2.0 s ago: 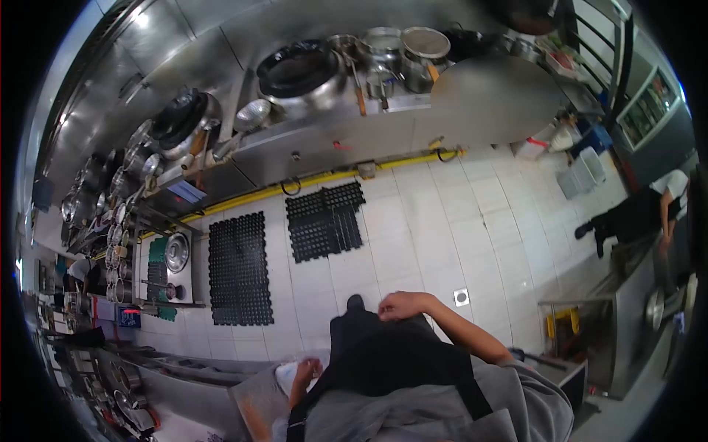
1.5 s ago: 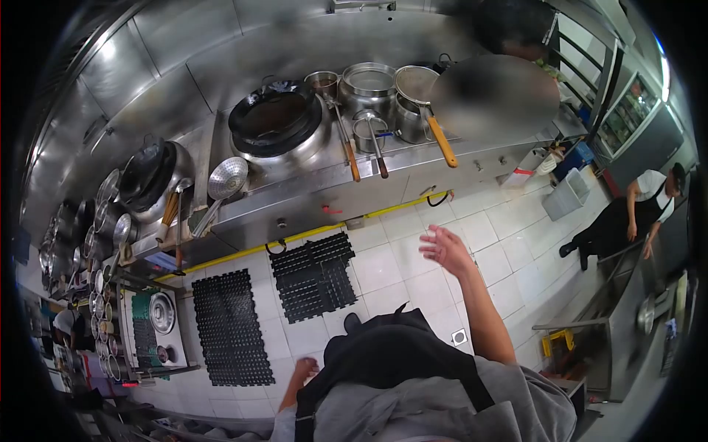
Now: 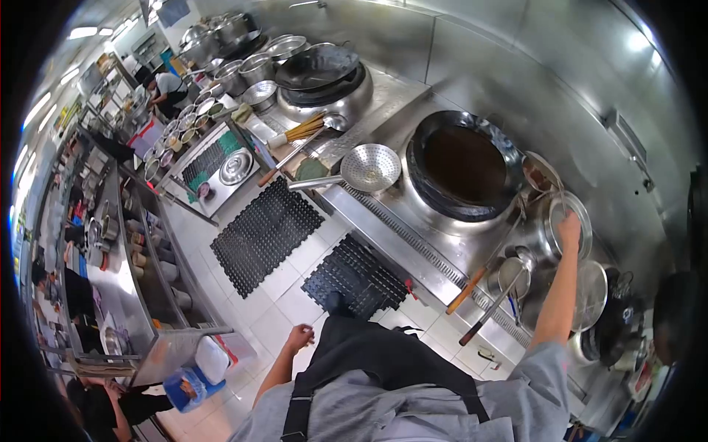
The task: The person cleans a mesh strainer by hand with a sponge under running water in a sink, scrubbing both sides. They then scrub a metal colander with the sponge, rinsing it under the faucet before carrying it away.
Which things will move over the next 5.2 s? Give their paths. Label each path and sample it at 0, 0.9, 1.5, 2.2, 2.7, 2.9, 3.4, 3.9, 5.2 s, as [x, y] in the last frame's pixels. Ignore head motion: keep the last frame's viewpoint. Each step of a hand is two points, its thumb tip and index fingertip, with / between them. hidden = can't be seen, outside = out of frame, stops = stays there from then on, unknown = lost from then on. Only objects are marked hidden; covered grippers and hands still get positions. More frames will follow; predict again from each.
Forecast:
metal mesh strainer with wire handle: [571, 225] [326, 64] [300, 45] [398, 110] [456, 266] [513, 318] outside outside hidden
left hand: [312, 333]/[313, 331] [240, 279]/[242, 277] [231, 259]/[233, 260] [245, 176]/[252, 178] [318, 328]/[329, 333] [359, 352]/[369, 355] [470, 434]/[468, 436] outside unknown
right hand: [564, 219]/[567, 210] [332, 120]/[333, 118] [291, 99]/[294, 98] [273, 208]/[289, 203] [283, 325]/[290, 323] outside outside outside outside

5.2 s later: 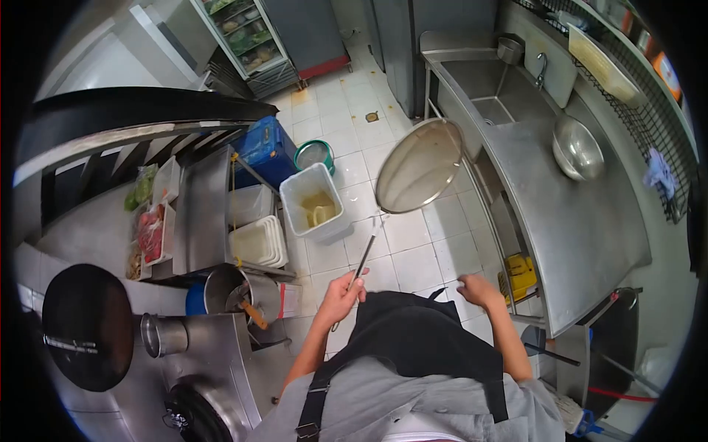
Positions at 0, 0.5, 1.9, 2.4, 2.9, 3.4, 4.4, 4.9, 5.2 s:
metal mesh strainer with wire handle: [419, 166] [444, 67] [508, 64] [499, 61] [512, 60] [515, 73] [503, 64] [494, 71] [491, 61]
green and white sponge: hidden hidden [507, 49] [509, 58] [521, 75] [521, 89] [504, 92] [530, 88] [543, 94]
left hand: [362, 280]/[370, 274] [400, 132]/[406, 135] [475, 64]/[478, 67] [468, 60]/[467, 61] [478, 57]/[481, 60] [482, 68]/[481, 69] [472, 62]/[471, 62] [461, 68]/[459, 69] [458, 61]/[458, 62]
right hand: [459, 290]/[460, 281] [471, 191]/[472, 189] [525, 70]/[528, 72] [507, 58]/[512, 59] [517, 78]/[522, 75] [513, 91]/[517, 91] [507, 94]/[511, 95] [527, 84]/[530, 88] [548, 90]/[545, 88]

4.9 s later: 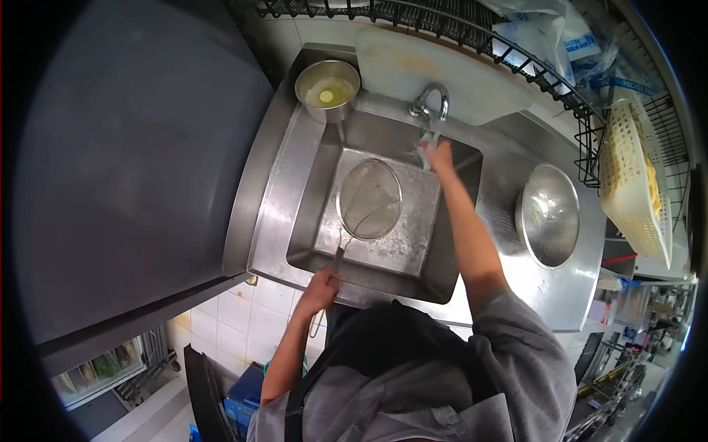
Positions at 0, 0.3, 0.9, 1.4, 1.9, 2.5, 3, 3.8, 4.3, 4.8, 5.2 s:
metal mesh strainer with wire handle: [370, 199] [354, 193] [380, 177] [385, 190] [372, 185] [365, 181] [379, 196] [376, 187] [400, 188] [349, 192] [396, 219]
green and white sponge: [427, 150] [439, 128] [340, 185] [357, 191] [366, 191] [371, 216] [389, 156] [389, 208] [356, 184] [426, 181] [403, 177]
left hand: [339, 273]/[339, 277] [330, 279]/[332, 281] [352, 272]/[352, 274] [351, 277]/[348, 278] [341, 275]/[346, 273] [338, 277]/[344, 276] [352, 295]/[348, 301] [343, 279]/[347, 280] [365, 286]/[363, 292] [309, 281]/[306, 270] [330, 294]/[327, 283]
right hand: [417, 148]/[422, 145] [440, 110]/[433, 110] [352, 174]/[354, 162] [366, 186]/[366, 175] [374, 192]/[372, 183] [378, 213]/[377, 207] [382, 169]/[382, 158] [387, 210]/[391, 201] [383, 158]/[385, 151] [433, 167]/[428, 167] [394, 169]/[404, 166]

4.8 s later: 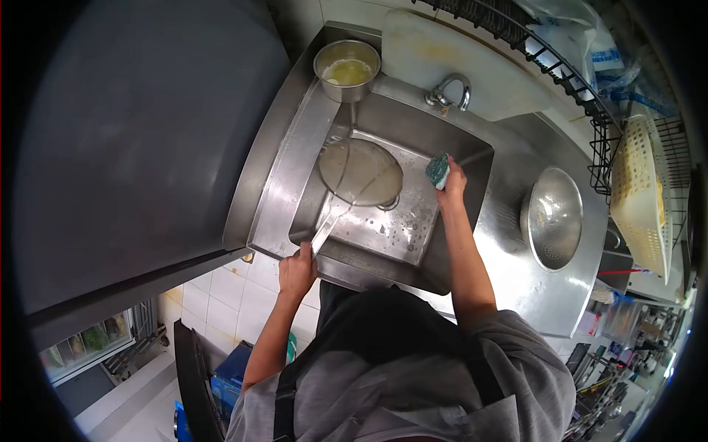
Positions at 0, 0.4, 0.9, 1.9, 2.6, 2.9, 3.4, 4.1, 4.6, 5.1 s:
metal mesh strainer with wire handle: [361, 172] [405, 204] [343, 112] [327, 161] [363, 162] [354, 173] [364, 180] [380, 210] [375, 211] [383, 226]
green and white sponge: [438, 170] [415, 163] [329, 26] [337, 64] [365, 157] [357, 176] [356, 203] [385, 174] [349, 211] [416, 178]
left hand: [312, 260]/[309, 249] [332, 275]/[330, 263] [314, 151]/[321, 134] [309, 176]/[315, 174] [324, 157]/[331, 154] [316, 169]/[321, 165] [323, 177]/[328, 175] [360, 222]/[357, 192] [354, 234]/[359, 208] [351, 253]/[361, 228]
right hand: [446, 156]/[440, 156] [407, 154]/[417, 152] [321, 24]/[339, 15] [337, 70]/[339, 58] [369, 152]/[366, 143] [365, 179]/[359, 172] [358, 209]/[350, 200] [389, 177]/[391, 169] [361, 203]/[363, 194] [413, 170]/[413, 170]

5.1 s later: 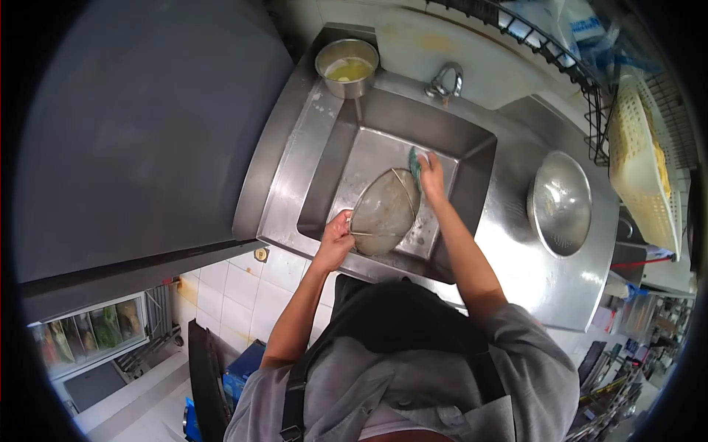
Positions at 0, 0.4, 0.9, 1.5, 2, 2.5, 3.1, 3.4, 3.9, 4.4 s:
metal mesh strainer with wire handle: [385, 211] [387, 215] [389, 222] [385, 216] [384, 210] [394, 207] [385, 209] [379, 206] [381, 196] [383, 211]
green and white sponge: [418, 166] [384, 162] [407, 185] [405, 198] [374, 212] [394, 190] [386, 208] [420, 208] [393, 203] [418, 205]
left hand: [355, 238]/[363, 214] [376, 208]/[378, 197] [375, 217]/[378, 208] [368, 211]/[369, 201] [354, 198]/[366, 196] [361, 195]/[375, 195] [353, 201]/[362, 200] [362, 211]/[362, 209] [373, 214]/[372, 212] [371, 222]/[372, 221]
right hand: [415, 158]/[415, 159] [385, 159]/[388, 156] [399, 180]/[402, 182] [394, 196]/[398, 192] [376, 210]/[381, 201] [388, 194]/[392, 191] [386, 210]/[389, 205] [416, 203]/[420, 202] [398, 203]/[401, 196] [382, 222]/[385, 218]

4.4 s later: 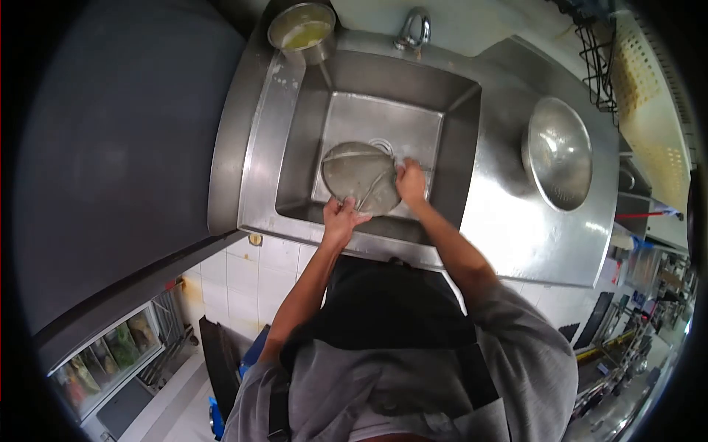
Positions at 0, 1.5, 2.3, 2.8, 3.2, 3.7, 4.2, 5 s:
metal mesh strainer with wire handle: [362, 179] [390, 191] [378, 183] [364, 183] [363, 183] [358, 189] [380, 193] [381, 192]
green and white sponge: [399, 168] [412, 119] [373, 163] [386, 187] [365, 202] [383, 203] [393, 181] [423, 179]
left hand: [351, 193]/[351, 191] [366, 205]/[378, 181] [350, 177]/[359, 173] [336, 173]/[344, 171] [336, 169]/[342, 167] [332, 183]/[336, 180] [360, 192]/[362, 182] [364, 208]/[368, 182]
right hand: [363, 191]/[366, 186] [400, 121]/[403, 115] [376, 166]/[376, 157] [384, 193]/[385, 188] [372, 201]/[372, 198] [383, 207]/[384, 200] [390, 180]/[391, 173] [418, 172]/[420, 167]

